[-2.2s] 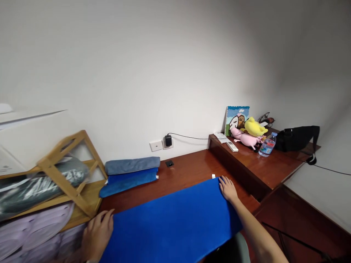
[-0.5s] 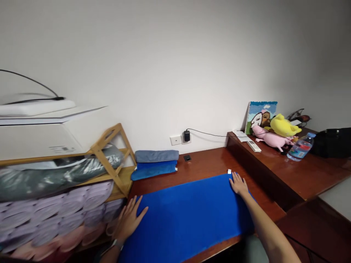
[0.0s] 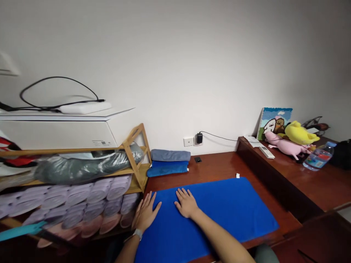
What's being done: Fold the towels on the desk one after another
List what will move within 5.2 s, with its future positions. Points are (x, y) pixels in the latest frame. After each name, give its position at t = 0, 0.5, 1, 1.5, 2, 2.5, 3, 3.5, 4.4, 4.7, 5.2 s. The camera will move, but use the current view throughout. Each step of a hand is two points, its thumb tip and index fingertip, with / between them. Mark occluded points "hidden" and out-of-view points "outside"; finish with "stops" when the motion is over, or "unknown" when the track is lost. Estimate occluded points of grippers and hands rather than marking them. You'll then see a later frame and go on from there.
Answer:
left hand: (159, 202)/(155, 192) (160, 202)/(155, 192) (167, 205)/(167, 195) (177, 218)/(177, 205) (172, 224)/(172, 211) (165, 248)/(164, 228) (164, 248)/(162, 228) (171, 206)/(170, 196) (169, 204)/(167, 193) (170, 203)/(165, 192) (161, 199)/(158, 190)
right hand: (176, 201)/(177, 190) (242, 183)/(244, 177) (210, 199)/(209, 188) (223, 203)/(223, 193) (252, 204)/(252, 195) (174, 241)/(175, 221) (253, 212)/(254, 201) (198, 202)/(198, 191) (245, 184)/(248, 178) (246, 184)/(247, 178) (187, 198)/(186, 188)

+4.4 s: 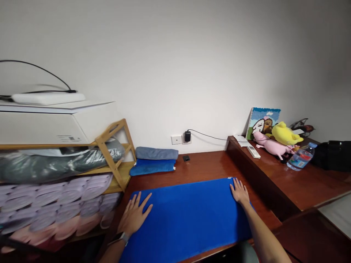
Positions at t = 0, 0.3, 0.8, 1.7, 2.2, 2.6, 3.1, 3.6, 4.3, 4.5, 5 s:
left hand: (150, 205)/(149, 194) (151, 205)/(147, 192) (142, 201)/(140, 191) stops
right hand: (231, 185)/(234, 179) (231, 184)/(234, 179) (168, 199)/(169, 189) (224, 182)/(226, 175) stops

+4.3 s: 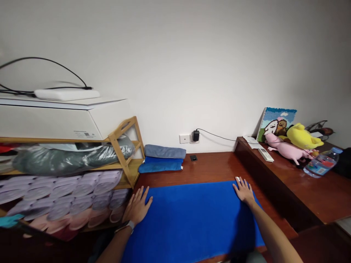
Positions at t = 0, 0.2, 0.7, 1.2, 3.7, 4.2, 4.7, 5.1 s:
bright blue towel: (194, 218) (194, 218) (194, 218) (196, 215) (154, 228) (155, 229) (149, 240) (152, 235)
right hand: (233, 184)/(236, 177) (233, 184)/(236, 177) (236, 182)/(237, 177) (244, 182)/(243, 179) (137, 202)/(133, 204) (138, 200)/(134, 200) (137, 191)/(142, 189) (141, 190)/(146, 186)

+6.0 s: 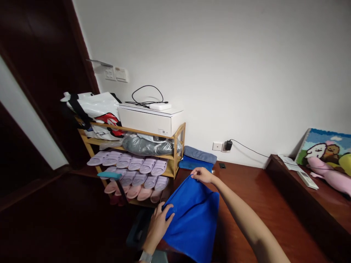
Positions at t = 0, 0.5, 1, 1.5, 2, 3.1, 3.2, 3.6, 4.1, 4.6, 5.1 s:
bright blue towel: (193, 216) (191, 214) (196, 215) (202, 210) (215, 231) (242, 238) (244, 240) (244, 222) (250, 227) (221, 215) (222, 209)
left hand: (172, 212)/(173, 209) (161, 213)/(156, 215) (166, 217)/(164, 220) (160, 208)/(154, 206) (176, 202)/(172, 200) (198, 199)/(183, 196) (200, 198)/(185, 195) (203, 187)/(193, 181) (200, 182)/(195, 177) (206, 181)/(204, 182) (205, 175)/(205, 177)
right hand: (190, 177)/(191, 176) (196, 174)/(198, 173) (206, 177)/(205, 176) (238, 184)/(236, 183) (265, 202)/(262, 201) (294, 211)/(291, 210) (295, 211)/(292, 210) (306, 213)/(300, 212) (325, 217)/(318, 213) (243, 190)/(242, 192) (242, 184)/(240, 185)

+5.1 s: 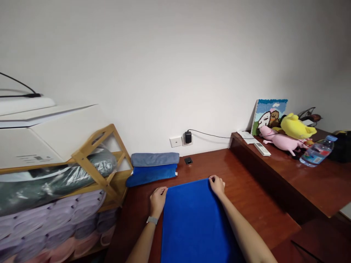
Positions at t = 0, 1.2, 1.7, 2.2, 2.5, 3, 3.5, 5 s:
bright blue towel: (194, 219) (198, 226) stops
left hand: (166, 187)/(168, 188) (185, 203)/(186, 191) (188, 218)/(186, 204) (186, 249)/(180, 228) (187, 253)/(187, 232) outside/(176, 241) (191, 233)/(188, 216) (187, 206)/(186, 195)
right hand: (211, 178)/(209, 179) (192, 199)/(191, 187) (208, 203)/(207, 190) (221, 224)/(221, 208) (204, 235)/(205, 215) (225, 230)/(226, 213) (199, 225)/(199, 209) (194, 203)/(193, 190)

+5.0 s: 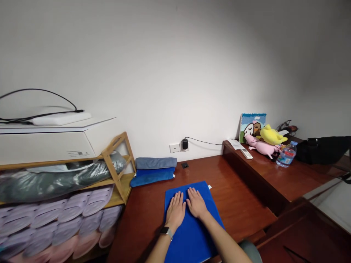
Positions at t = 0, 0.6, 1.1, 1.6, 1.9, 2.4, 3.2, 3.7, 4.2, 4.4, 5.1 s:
left hand: (182, 204)/(182, 195) (181, 197)/(181, 189) (175, 195)/(173, 188) (182, 210)/(181, 200) (177, 214)/(174, 203) (170, 226)/(169, 213) (189, 241)/(188, 224) (190, 238)/(189, 221) (184, 241)/(180, 223) (195, 230)/(192, 215) (191, 235)/(190, 220)
right hand: (188, 200)/(188, 190) (192, 191)/(193, 183) (201, 187)/(203, 180) (191, 205)/(192, 195) (204, 202)/(205, 192) (206, 211)/(207, 201) (198, 228)/(197, 214) (196, 225)/(197, 211) (208, 222)/(209, 209) (196, 224)/(197, 211) (195, 228)/(194, 214)

